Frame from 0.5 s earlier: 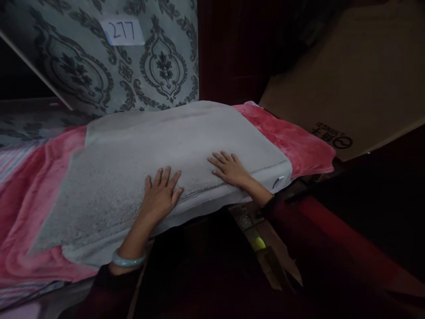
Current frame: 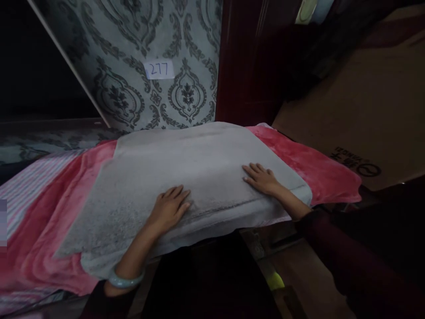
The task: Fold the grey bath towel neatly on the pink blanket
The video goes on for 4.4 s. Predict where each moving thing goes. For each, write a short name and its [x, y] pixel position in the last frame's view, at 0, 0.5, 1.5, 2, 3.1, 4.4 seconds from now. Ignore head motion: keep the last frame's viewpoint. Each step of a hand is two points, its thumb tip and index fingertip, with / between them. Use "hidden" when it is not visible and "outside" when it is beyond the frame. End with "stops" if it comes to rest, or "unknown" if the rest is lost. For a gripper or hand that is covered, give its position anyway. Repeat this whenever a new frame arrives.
left hand: [188, 201]/[189, 190] [164, 175]/[161, 165] [173, 174]/[170, 165] [131, 167]/[126, 162] [117, 163]/[111, 161] [91, 210]/[92, 209]
right hand: [242, 177]/[240, 167] [193, 171]/[190, 161] [213, 157]/[211, 151] [212, 158]/[211, 153] [243, 141]/[244, 138] [247, 179]/[245, 169]

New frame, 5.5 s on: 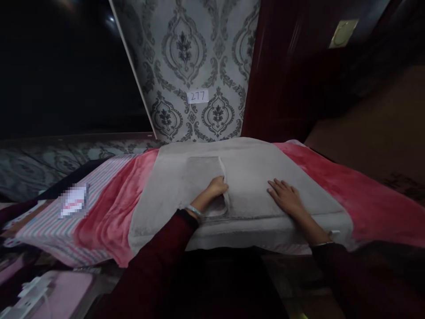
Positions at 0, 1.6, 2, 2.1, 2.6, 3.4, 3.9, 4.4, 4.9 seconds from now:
grey bath towel: [236, 184] [215, 187] [219, 186] [219, 185] [223, 186] [223, 187] [220, 189] [219, 193] [219, 193]
right hand: [270, 189]/[268, 183] [235, 177]/[229, 168] [241, 181]/[237, 170] [239, 181]/[237, 170] [241, 183]/[242, 171] [248, 188]/[248, 175] [237, 167]/[234, 160] [220, 165]/[220, 156] [222, 165]/[225, 158]

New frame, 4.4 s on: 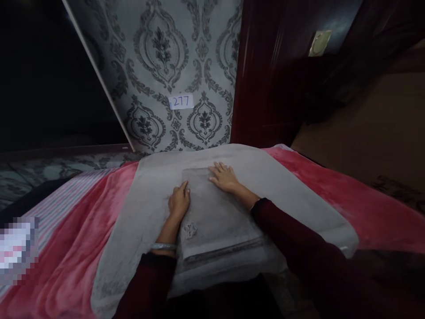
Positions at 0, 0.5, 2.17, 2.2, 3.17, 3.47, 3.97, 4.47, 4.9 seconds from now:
grey bath towel: [214, 213] [214, 213] [214, 203] [215, 202] [204, 213] [207, 208] [207, 208] [208, 207] [208, 211]
left hand: [187, 190]/[186, 182] [187, 176]/[185, 170] [195, 184]/[196, 186] [196, 183]/[196, 185] [150, 201]/[145, 194] [177, 186]/[175, 173] [200, 187]/[197, 177] stops
right hand: [211, 179]/[211, 169] [214, 179]/[216, 170] [220, 244]/[207, 214] [222, 243]/[208, 214] [165, 276]/[163, 246] [181, 248]/[182, 222] [224, 237]/[216, 221] [273, 199]/[272, 191] [272, 198]/[266, 194]

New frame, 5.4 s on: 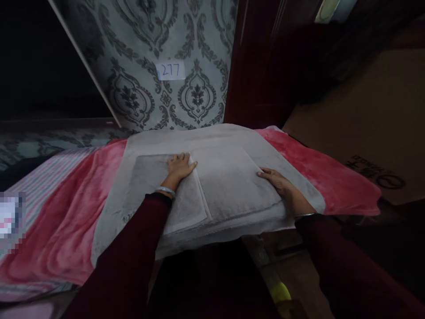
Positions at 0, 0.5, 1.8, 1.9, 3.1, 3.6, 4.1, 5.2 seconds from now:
grey bath towel: [202, 186] [197, 188] [180, 188] [179, 188] [172, 193] stops
left hand: [197, 163]/[190, 155] [173, 153]/[175, 155] unknown
right hand: [256, 174]/[251, 170] [221, 154]/[214, 146] [222, 179]/[219, 176] [221, 179]/[219, 176] [193, 192]/[186, 183] [180, 217]/[172, 202] [174, 212]/[166, 198] [179, 164]/[180, 157]

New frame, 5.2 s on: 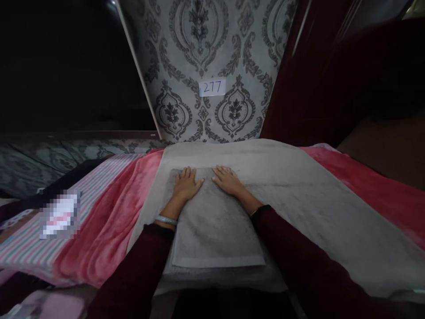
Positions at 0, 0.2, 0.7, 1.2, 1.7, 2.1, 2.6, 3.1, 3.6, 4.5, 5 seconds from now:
left hand: [202, 179]/[194, 170] [200, 178]/[191, 169] [208, 193]/[200, 178] [202, 216]/[197, 196] [200, 227]/[196, 204] [197, 230]/[195, 211] [208, 252]/[205, 226] [215, 193]/[214, 178] [214, 187]/[207, 175] [206, 177]/[200, 169] [215, 188]/[212, 177]
right hand: [212, 178]/[213, 169] [213, 176]/[212, 169] [213, 177]/[213, 169] [210, 183]/[208, 173] [209, 240]/[201, 217] [226, 271]/[210, 245] [232, 244]/[220, 227] [225, 171]/[216, 161] [216, 180]/[212, 171] stops

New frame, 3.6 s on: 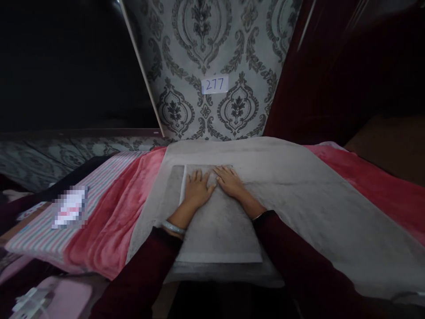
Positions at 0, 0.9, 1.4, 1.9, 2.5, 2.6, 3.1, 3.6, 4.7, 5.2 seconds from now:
grey bath towel: [215, 213] [215, 213] [215, 213] [215, 213] [215, 213] [215, 213] [215, 213] [205, 212] [195, 242] [207, 192]
left hand: [214, 184]/[208, 173] [208, 174]/[202, 166] [215, 186]/[213, 174] [196, 195]/[193, 180] [195, 195]/[192, 180] [194, 197]/[193, 182] [211, 259]/[212, 228] [220, 257]/[219, 227] [129, 306]/[144, 287] [113, 136]/[115, 132]
right hand: [217, 178]/[213, 168] [218, 178]/[216, 169] [218, 178]/[216, 168] [218, 178]/[215, 169] [223, 258]/[212, 232] [231, 267]/[219, 239] [250, 258]/[239, 231] [250, 249]/[239, 237] [241, 222]/[231, 207] [331, 154]/[324, 141]

